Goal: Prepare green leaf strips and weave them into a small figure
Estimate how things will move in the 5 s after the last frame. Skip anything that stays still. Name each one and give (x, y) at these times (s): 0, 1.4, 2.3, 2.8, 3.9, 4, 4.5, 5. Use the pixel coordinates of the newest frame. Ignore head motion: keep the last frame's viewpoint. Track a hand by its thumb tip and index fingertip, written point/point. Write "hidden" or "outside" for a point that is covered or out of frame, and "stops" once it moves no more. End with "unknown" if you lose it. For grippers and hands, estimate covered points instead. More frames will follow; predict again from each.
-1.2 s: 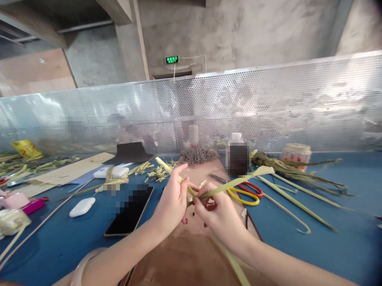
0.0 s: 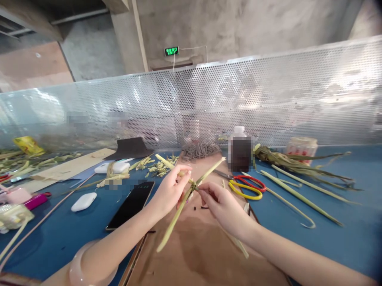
woven green leaf figure: (193, 187) (198, 189) (199, 190) (202, 192) (199, 193) (200, 193) (199, 193) (196, 188)
left hand: (191, 173)/(192, 171) (196, 192)/(205, 179) (200, 186)/(203, 192) (203, 189)/(208, 195) (195, 183)/(191, 197) (195, 183)/(191, 197) (194, 177)/(188, 196) (194, 177)/(193, 185)
right hand: (200, 192)/(197, 195) (209, 194)/(204, 194) (202, 181)/(200, 185) (205, 181)/(208, 187) (197, 187)/(198, 192) (197, 188)/(198, 193) (199, 189)/(197, 193) (202, 188)/(200, 187)

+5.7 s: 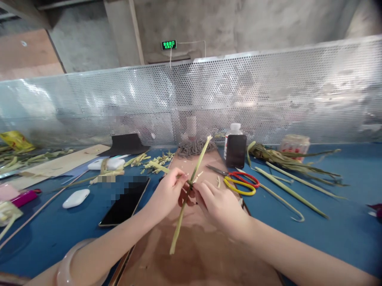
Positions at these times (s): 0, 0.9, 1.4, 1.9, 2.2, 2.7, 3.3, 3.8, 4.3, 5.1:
woven green leaf figure: (190, 185) (185, 190) (188, 196) (184, 196) (183, 196) (187, 191) (189, 191) (188, 194) (191, 187) (187, 187)
left hand: (190, 174)/(188, 183) (181, 168)/(179, 177) (188, 177)/(184, 185) (188, 180)/(182, 188) (187, 180)/(180, 187) (189, 177)/(185, 183) (190, 176)/(188, 174) (187, 179)/(184, 165) (194, 176)/(193, 182) (188, 173)/(186, 179)
right hand: (199, 194)/(196, 197) (199, 200)/(191, 190) (198, 191)/(192, 187) (204, 199)/(197, 197) (206, 196)/(198, 193) (196, 194)/(201, 195) (195, 199)/(192, 205) (198, 204)/(197, 212) (199, 198)/(198, 202) (197, 196)/(195, 203)

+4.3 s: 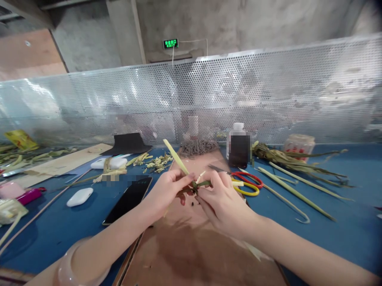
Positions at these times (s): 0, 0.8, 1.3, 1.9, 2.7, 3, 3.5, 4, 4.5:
woven green leaf figure: (195, 187) (190, 187) (188, 184) (192, 188) (192, 190) (193, 191) (193, 193) (194, 191) (204, 187)
left hand: (198, 176)/(197, 181) (191, 172)/(190, 178) (189, 169)/(189, 172) (194, 176)/(191, 188) (192, 172)/(188, 184) (197, 177)/(193, 190) (196, 176)/(193, 189) (195, 175)/(190, 190) (198, 184)/(196, 191)
right hand: (202, 198)/(201, 202) (201, 196)/(199, 202) (203, 194)/(199, 197) (197, 192)/(196, 188) (205, 195)/(199, 199) (197, 196)/(194, 194) (200, 199)/(200, 202) (195, 201)/(194, 195) (202, 189)/(200, 192)

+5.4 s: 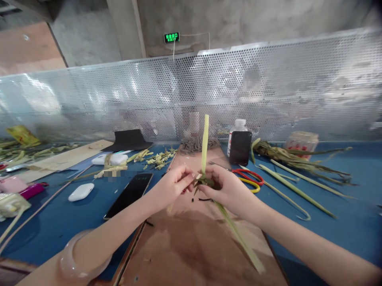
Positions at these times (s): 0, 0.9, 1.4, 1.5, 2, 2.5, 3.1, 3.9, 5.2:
woven green leaf figure: (202, 180) (199, 180) (199, 180) (199, 180) (196, 176) (190, 188) (189, 193) (192, 186) (193, 200)
left hand: (196, 175)/(196, 182) (202, 179)/(204, 182) (202, 176)/(202, 187) (203, 176)/(202, 187) (195, 169)/(197, 182) (195, 170)/(195, 198) (194, 178)/(189, 206) (194, 171)/(197, 187) (198, 184)/(195, 202)
right hand: (201, 186)/(199, 179) (206, 185)/(201, 188) (206, 188)/(201, 190) (206, 189)/(202, 192) (205, 183)/(204, 187) (203, 189)/(196, 187) (203, 201)/(199, 202) (205, 190)/(196, 180) (201, 196)/(194, 197)

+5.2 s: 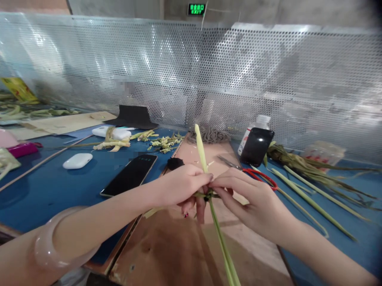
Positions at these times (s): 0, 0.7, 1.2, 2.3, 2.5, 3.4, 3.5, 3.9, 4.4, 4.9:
woven green leaf figure: (208, 193) (210, 173) (213, 171) (209, 165) (212, 169) (204, 173) (203, 172) (203, 170) (206, 175) (208, 180)
left hand: (216, 176)/(210, 196) (216, 169)/(213, 179) (220, 177)/(217, 175) (209, 154)/(214, 163) (210, 155)/(223, 171) (207, 158)/(216, 179) (208, 157)/(216, 178) (209, 155)/(215, 177) (213, 157)/(213, 183) (212, 161)/(209, 192)
right hand: (219, 191)/(210, 190) (215, 185)/(217, 187) (212, 188)/(211, 193) (215, 185)/(213, 197) (212, 187)/(216, 204) (211, 193)/(217, 215) (212, 193)/(217, 215) (215, 193)/(218, 209) (214, 213)/(218, 230) (226, 189)/(218, 178)

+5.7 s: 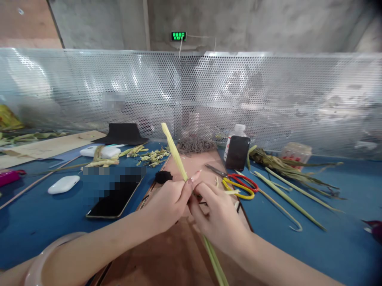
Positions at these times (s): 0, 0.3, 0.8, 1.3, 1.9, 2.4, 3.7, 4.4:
woven green leaf figure: (192, 194) (191, 196) (198, 190) (204, 191) (208, 187) (206, 188) (203, 186) (201, 183)
left hand: (197, 182)/(202, 184) (195, 178)/(198, 187) (195, 179)/(192, 191) (193, 179)/(197, 171) (190, 174)/(193, 168) (190, 173)/(193, 166) stops
right hand: (195, 196)/(195, 204) (194, 197)/(198, 207) (195, 195)/(195, 197) (198, 195)/(195, 193) (202, 191)/(197, 190) (196, 191)/(194, 186) (197, 190)/(196, 186) (198, 185)/(197, 180)

